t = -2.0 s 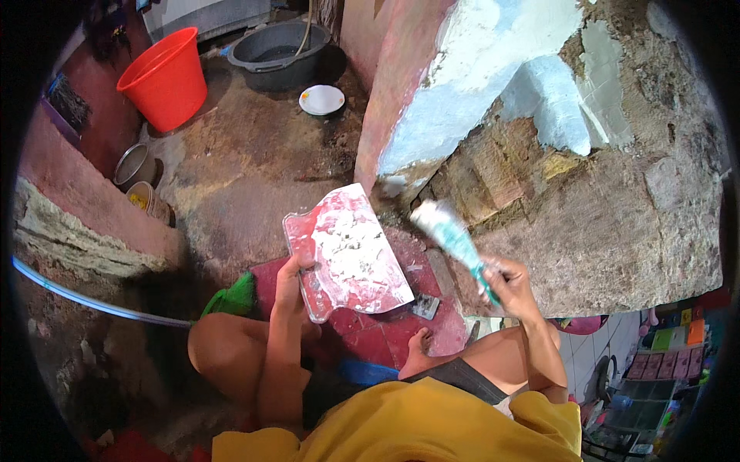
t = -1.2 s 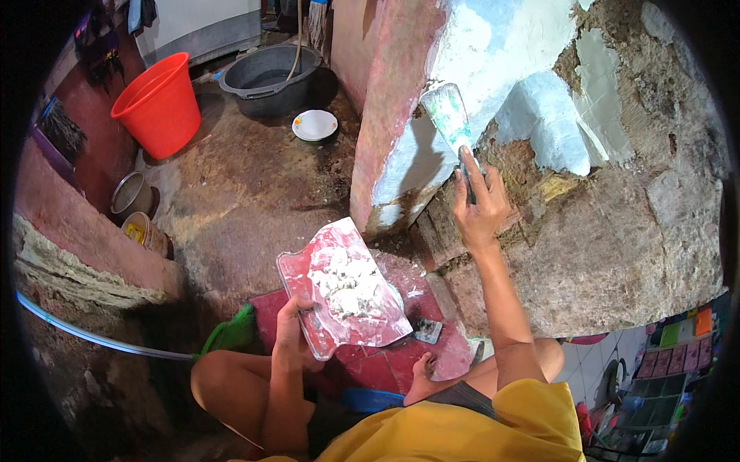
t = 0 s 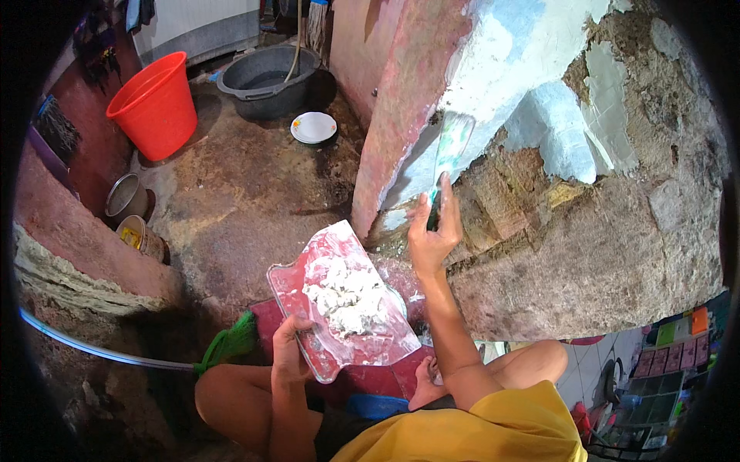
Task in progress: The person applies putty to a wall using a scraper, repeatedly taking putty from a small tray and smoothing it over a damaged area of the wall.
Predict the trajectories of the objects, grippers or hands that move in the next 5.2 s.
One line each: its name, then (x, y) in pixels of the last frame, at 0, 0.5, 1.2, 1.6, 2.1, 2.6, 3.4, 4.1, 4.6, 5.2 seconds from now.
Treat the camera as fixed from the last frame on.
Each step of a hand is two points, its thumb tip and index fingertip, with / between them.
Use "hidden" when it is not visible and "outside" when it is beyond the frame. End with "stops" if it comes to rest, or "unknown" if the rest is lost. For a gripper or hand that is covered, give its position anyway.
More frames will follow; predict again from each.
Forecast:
scraper with teal handle: (446, 163) (453, 142) (449, 160) (450, 151) (459, 147) (441, 152) (448, 139) (447, 129) (446, 131) (458, 142)
right hand: (424, 196)/(440, 174) (434, 184)/(448, 155) (434, 199)/(445, 173) (437, 191)/(446, 161) (442, 186)/(461, 157) (426, 187)/(440, 160) (430, 174)/(449, 148) (426, 165)/(442, 139) (425, 168)/(444, 142) (443, 181)/(460, 152)

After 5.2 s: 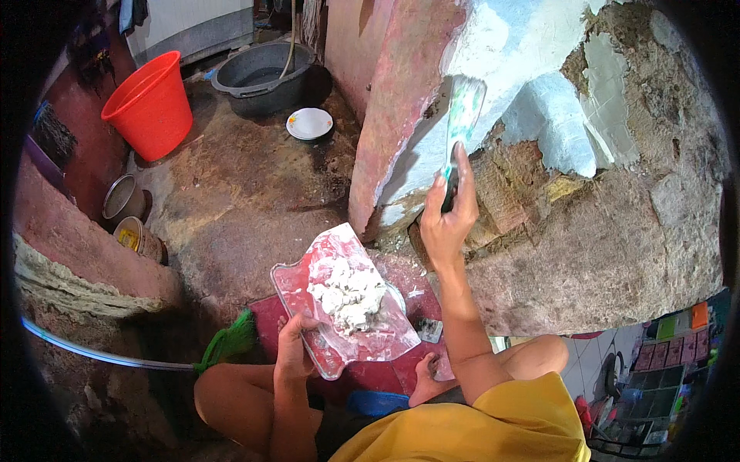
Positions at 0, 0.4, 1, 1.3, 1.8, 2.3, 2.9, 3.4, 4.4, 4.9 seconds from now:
red plastic putty tray: (342, 301) (343, 301) (340, 297) (342, 295) (344, 303) (338, 292) (356, 317) (343, 297) (361, 301) (328, 293)
scraper with teal handle: (459, 136) (432, 159) (424, 174) (427, 249) (428, 306) (482, 304) (434, 326) (464, 338) (469, 303) (457, 181)
left hand: (314, 323)/(329, 296) (312, 323)/(325, 298) (312, 319)/(328, 291) (303, 315)/(314, 288) (297, 322)/(315, 290) (298, 318)/(313, 288) (305, 329)/(330, 298) (315, 323)/(333, 302) (327, 317)/(340, 291) (298, 319)/(309, 285)
right hand: (445, 176)/(461, 146) (422, 196)/(436, 167) (413, 211)/(427, 186) (430, 287)/(430, 256) (444, 320)/(429, 308) (488, 330)/(477, 312) (451, 328)/(429, 328) (483, 348)/(469, 326) (486, 323)/(479, 293) (450, 220)/(459, 192)

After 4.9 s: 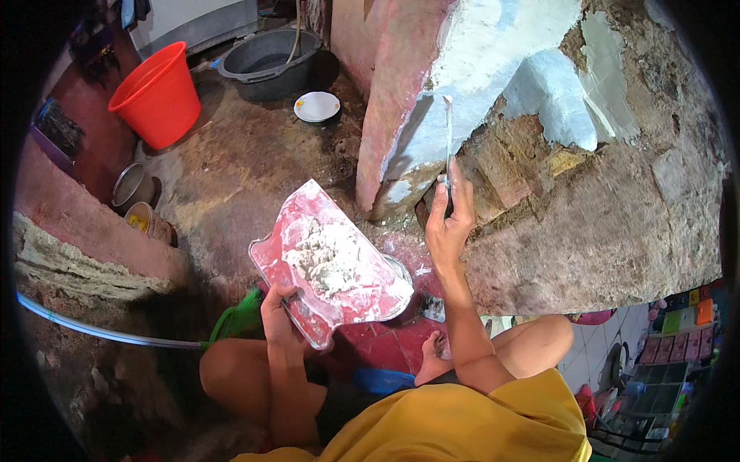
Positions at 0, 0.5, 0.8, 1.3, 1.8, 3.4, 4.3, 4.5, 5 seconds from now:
red plastic putty tray: (321, 263) (328, 266) (328, 267) (330, 267) (331, 266) (331, 266) (328, 265) (336, 263) (338, 268)
scraper with teal handle: (449, 150) (436, 133) (430, 126) (428, 135) (429, 133) (432, 118) (439, 110) (504, 84) (406, 218)
left hand: (291, 288)/(304, 256) (296, 292)/(312, 262) (297, 294)/(313, 263) stops
right hand: (443, 189)/(451, 161) (427, 166)/(438, 139) (418, 160)/(430, 133) (415, 166)/(427, 141) (417, 168)/(429, 140) (418, 151)/(431, 125) (424, 153)/(437, 118) (494, 129)/(487, 89) (438, 241)/(415, 204)

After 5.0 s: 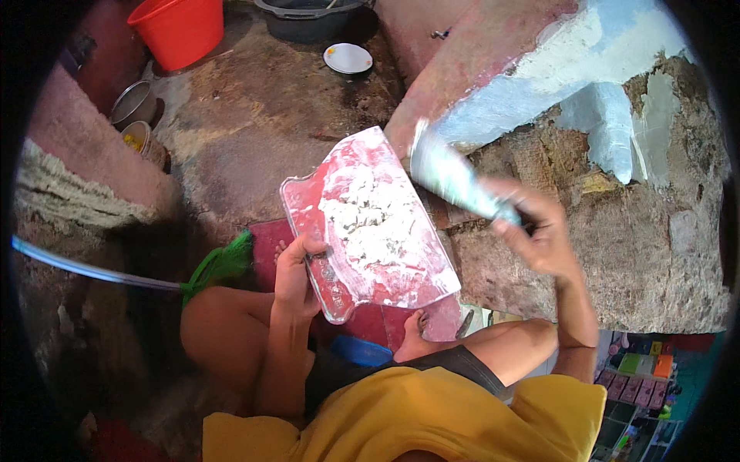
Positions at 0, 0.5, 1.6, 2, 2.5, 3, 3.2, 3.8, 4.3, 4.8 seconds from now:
red plastic putty tray: (365, 226) (362, 227) (349, 215) (348, 214) (349, 214) (348, 213) (350, 214) (353, 215) (366, 212) (377, 241)
scraper with teal handle: (468, 192) (463, 246) (561, 66) (522, 101) (533, 85) (481, 137) (475, 145) (472, 237) (477, 279) (468, 276)
left hand: (318, 244)/(342, 217) (306, 248)/(338, 211) (312, 237)/(334, 205) (312, 237)/(333, 207) (313, 234)/(335, 209) (313, 234)/(332, 207) (311, 234)/(332, 203) (302, 237)/(326, 203) (332, 242)/(352, 222) (340, 254)/(355, 239)
right hand: (493, 223)/(482, 181) (484, 262)/(466, 243) (591, 110)/(580, 67) (547, 146)/(539, 103) (554, 127)/(549, 87) (511, 167)/(501, 132) (496, 176)/(486, 137) (490, 252)/(483, 229) (487, 281)/(476, 292) (476, 276)/(468, 288)

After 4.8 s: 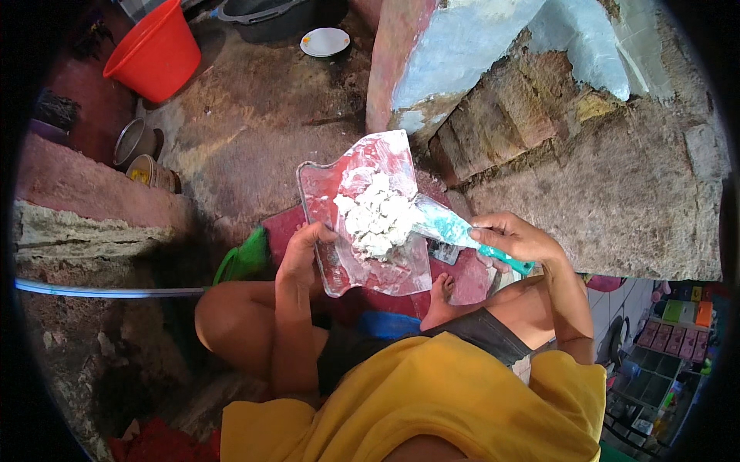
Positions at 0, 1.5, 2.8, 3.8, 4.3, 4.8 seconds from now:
red plastic putty tray: (365, 215) (359, 202) (342, 196) (343, 194) (347, 195) (334, 191)
scraper with teal handle: (465, 234) (481, 207) (490, 46) (477, 64) (440, 190) (472, 182)
left hand: (328, 234)/(345, 216) (320, 218)/(339, 194) (305, 219)/(319, 188) (309, 216)/(329, 188) (298, 218)/(321, 181) (289, 219)/(307, 186)
right hand: (473, 233)/(469, 247) (494, 215)/(497, 228) (514, 83)/(496, 50) (506, 109)/(483, 72) (462, 204)/(441, 192) (517, 202)/(485, 180)

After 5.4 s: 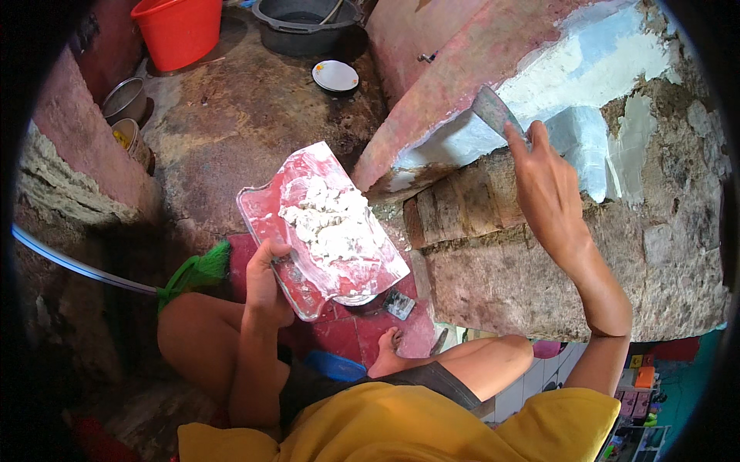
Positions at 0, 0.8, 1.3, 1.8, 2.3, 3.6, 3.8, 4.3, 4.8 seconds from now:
scraper with teal handle: (504, 121) (505, 116) (528, 98) (502, 101) (571, 64) (501, 122) (491, 123) (477, 141) (487, 133)
left hand: (283, 245)/(305, 222) (287, 244)/(311, 223) (288, 245)/(309, 227) (289, 243)/(307, 225) (287, 245)/(305, 227) (269, 247)/(287, 216) (272, 249)/(289, 218) (275, 251)/(291, 221) (277, 251)/(294, 222)
right hand: (536, 166)/(522, 128) (540, 158)/(529, 130) (556, 143)/(552, 124) (526, 145)/(524, 139) (602, 126)/(593, 93) (480, 151)/(501, 128) (468, 145)/(490, 125) (455, 159)/(479, 142) (464, 147)/(489, 132)

